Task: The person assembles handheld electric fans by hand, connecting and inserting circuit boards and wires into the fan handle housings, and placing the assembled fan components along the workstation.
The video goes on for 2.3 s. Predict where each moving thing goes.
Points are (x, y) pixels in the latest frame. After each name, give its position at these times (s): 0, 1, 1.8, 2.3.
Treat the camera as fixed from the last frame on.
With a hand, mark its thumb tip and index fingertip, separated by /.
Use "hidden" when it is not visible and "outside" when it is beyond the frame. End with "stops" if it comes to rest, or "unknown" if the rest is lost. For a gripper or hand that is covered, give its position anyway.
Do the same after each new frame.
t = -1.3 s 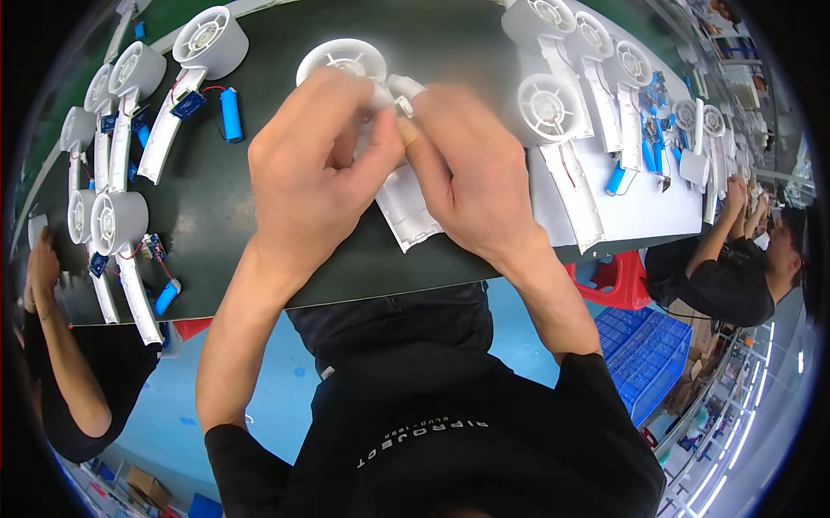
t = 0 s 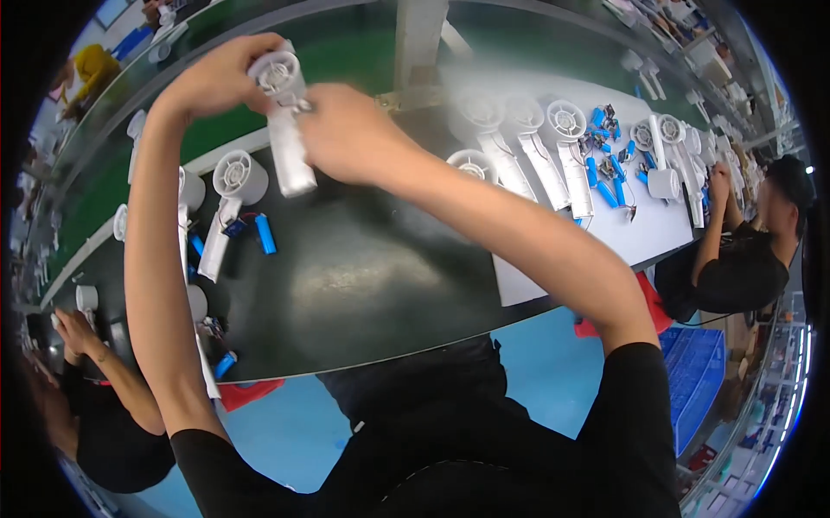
white fan housing with battery: (285, 114) (292, 69) stops
white fan housing: (477, 176) (497, 200) (361, 242) (364, 243)
left hand: (262, 114)/(285, 53) (480, 201)/(440, 142) (330, 219)/(331, 167) (346, 276)/(359, 253)
right hand: (303, 122)/(307, 116) (615, 105)/(605, 106) (593, 135)/(596, 132) (540, 202)/(514, 189)

